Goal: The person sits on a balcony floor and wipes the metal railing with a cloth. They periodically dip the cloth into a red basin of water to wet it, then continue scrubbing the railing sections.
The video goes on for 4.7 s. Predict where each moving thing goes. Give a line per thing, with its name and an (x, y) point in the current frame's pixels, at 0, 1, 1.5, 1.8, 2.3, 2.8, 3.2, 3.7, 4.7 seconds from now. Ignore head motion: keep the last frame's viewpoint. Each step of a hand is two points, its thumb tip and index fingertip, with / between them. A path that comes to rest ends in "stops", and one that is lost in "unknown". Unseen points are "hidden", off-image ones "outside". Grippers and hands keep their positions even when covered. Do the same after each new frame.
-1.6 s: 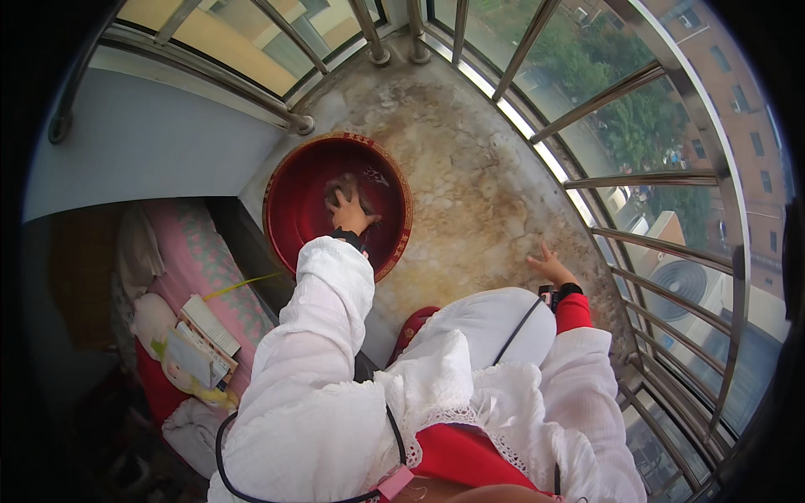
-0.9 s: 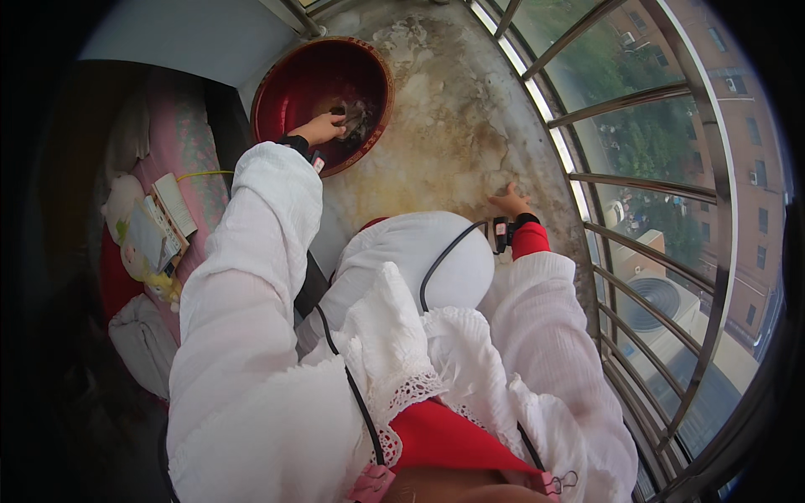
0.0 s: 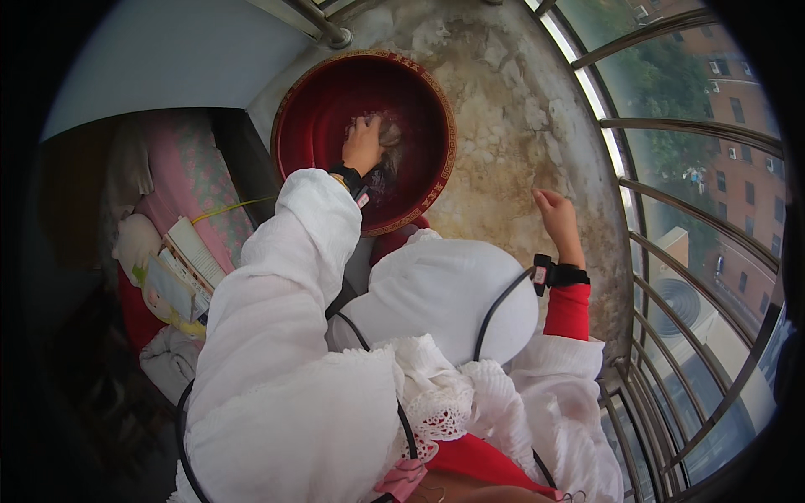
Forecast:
brown-beige cleaning cloth: (382, 141) (371, 131) (378, 135) (362, 141) (368, 133) (371, 132) (373, 140) (354, 130) (350, 139)
left hand: (386, 149)/(385, 125) (359, 145)/(358, 132) (356, 145)/(362, 138) (325, 123)/(330, 123) (361, 145)/(369, 132) (359, 150)/(365, 124) (353, 162)/(357, 128) (355, 154)/(358, 130) (316, 123)/(332, 118)
right hand: (535, 196)/(536, 192) (388, 142)/(384, 130) (399, 152)/(395, 141) (390, 122)/(390, 123) (395, 131)/(387, 125) (386, 145)/(379, 129) (402, 145)/(398, 135) (383, 149)/(379, 145) (375, 110)/(355, 126)

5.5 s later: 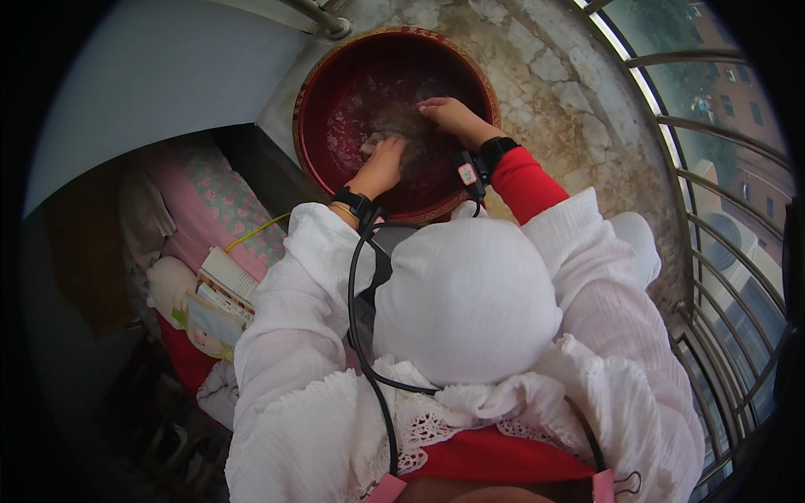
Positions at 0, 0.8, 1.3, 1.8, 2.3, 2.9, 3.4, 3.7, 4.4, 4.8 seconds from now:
brown-beige cleaning cloth: (402, 131) (407, 131) (369, 118) (398, 111) (401, 128) (401, 124) (387, 118) (374, 96) (561, 30) (729, 211)
left hand: (396, 161)/(402, 139) (385, 148)/(388, 136) (335, 96)/(355, 93) (404, 88)/(393, 98) (381, 81)/(391, 91) (401, 92)/(381, 73) (373, 84)/(394, 97) (356, 81)/(382, 92) (524, 7)/(515, 9) (729, 171)/(719, 164)
right hand: (421, 109)/(416, 107) (430, 119)/(431, 108) (389, 81)/(368, 104) (386, 93)/(383, 115) (392, 110)/(385, 125) (390, 90)/(382, 108) (360, 98)/(361, 113) (359, 92)/(357, 107) (593, 64)/(591, 55) (754, 239)/(741, 223)

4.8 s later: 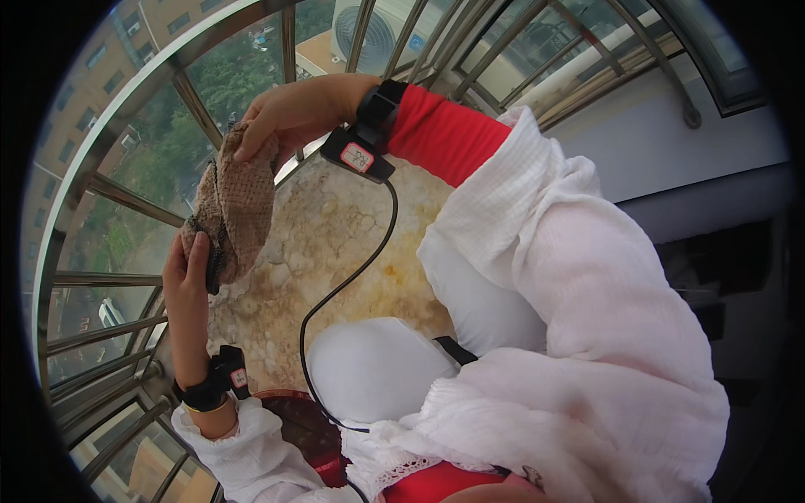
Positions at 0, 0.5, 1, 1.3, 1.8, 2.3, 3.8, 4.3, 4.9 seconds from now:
brown-beige cleaning cloth: (234, 207) (395, 130) (489, 163) (510, 176) (496, 126) (478, 155) (424, 146) (438, 158) (491, 152)
left hand: (198, 237)/(205, 236) (403, 151)/(400, 131) (402, 165)/(404, 153) (418, 186)/(427, 151) (401, 207)/(415, 162) (401, 207)/(414, 162) (396, 205)/(403, 160) stops
right hand: (233, 159)/(236, 177) (395, 127)/(379, 137) (498, 157)/(493, 156) (523, 177)/(519, 173) (484, 126)/(490, 118) (472, 165)/(469, 156) (423, 161)/(418, 147) (434, 168)/(428, 156) (473, 155)/(488, 142)

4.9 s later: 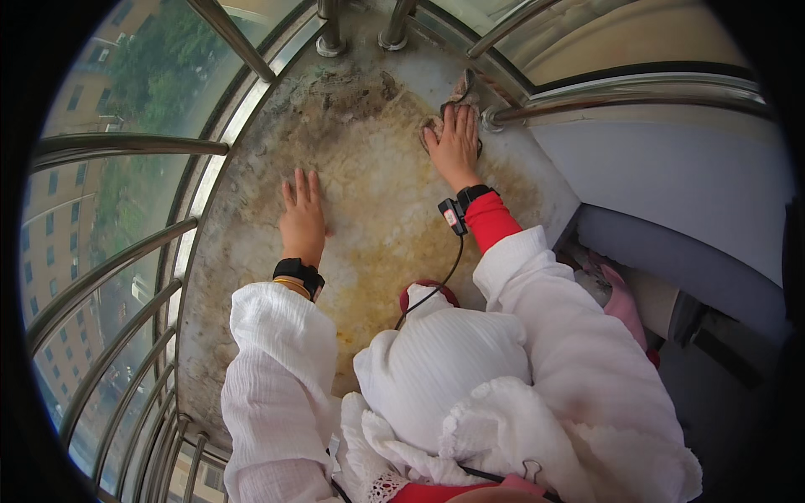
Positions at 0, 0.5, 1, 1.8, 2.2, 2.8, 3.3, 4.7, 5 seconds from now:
brown-beige cleaning cloth: (454, 116) (455, 108) (453, 105) (492, 145) (537, 196) (453, 86) (449, 71) (442, 57) (443, 62)
left hand: (322, 236)/(310, 172) (320, 234)/(307, 173) (316, 235)/(304, 174) stops
right hand: (425, 124)/(447, 100) (431, 112)/(462, 97) (432, 98)/(463, 87) (482, 127)/(492, 107) (516, 215)/(533, 198) (454, 88)/(465, 77) (464, 65)/(481, 64) (433, 55)/(440, 33) (429, 56)/(437, 42)

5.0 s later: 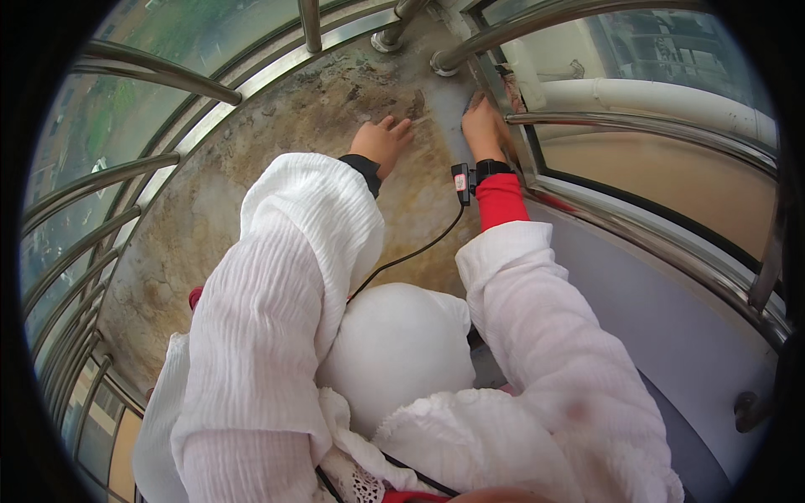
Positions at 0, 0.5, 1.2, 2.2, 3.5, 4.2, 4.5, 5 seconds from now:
brown-beige cleaning cloth: (485, 106) (501, 140) (519, 149) (509, 127) (483, 66) (465, 37) (477, 78) (466, 38)
left hand: (385, 159)/(409, 133) (416, 136)/(451, 119) (513, 158)/(529, 151) (501, 134)/(516, 130) (484, 82)/(485, 51) (377, 108)/(390, 80) (376, 113)/(390, 83) (458, 28)/(456, 40)
right hand: (476, 95)/(491, 85) (490, 135)/(517, 129) (486, 229)/(494, 208) (484, 226)/(500, 199) (466, 205)/(478, 175) (455, 51)/(468, 24) (480, 80)/(489, 59) (454, 85)/(475, 63)

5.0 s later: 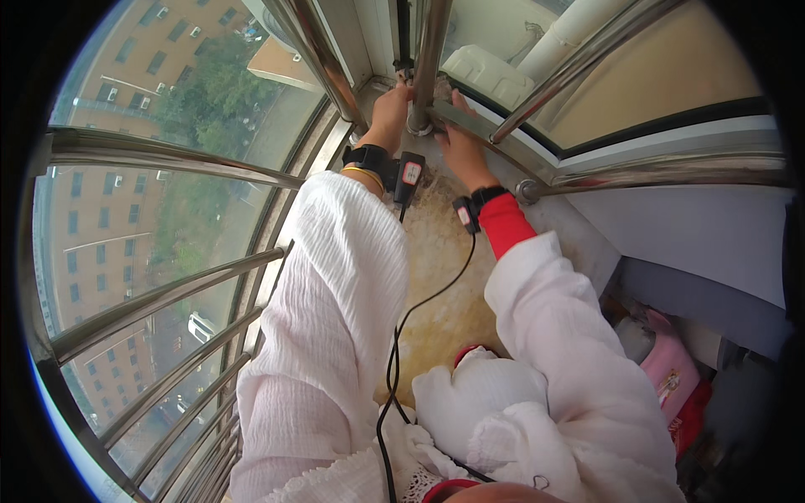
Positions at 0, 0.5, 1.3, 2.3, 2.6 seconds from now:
brown-beige cleaning cloth: (419, 88) (417, 75) (421, 79) (435, 82) (412, 4)
left hand: (406, 86)/(415, 94) (418, 71)/(422, 73) (419, 74)/(419, 69) (414, 70)/(419, 75) (395, 0)/outside
right hand: (443, 133)/(442, 104) (469, 209)/(469, 170) stops

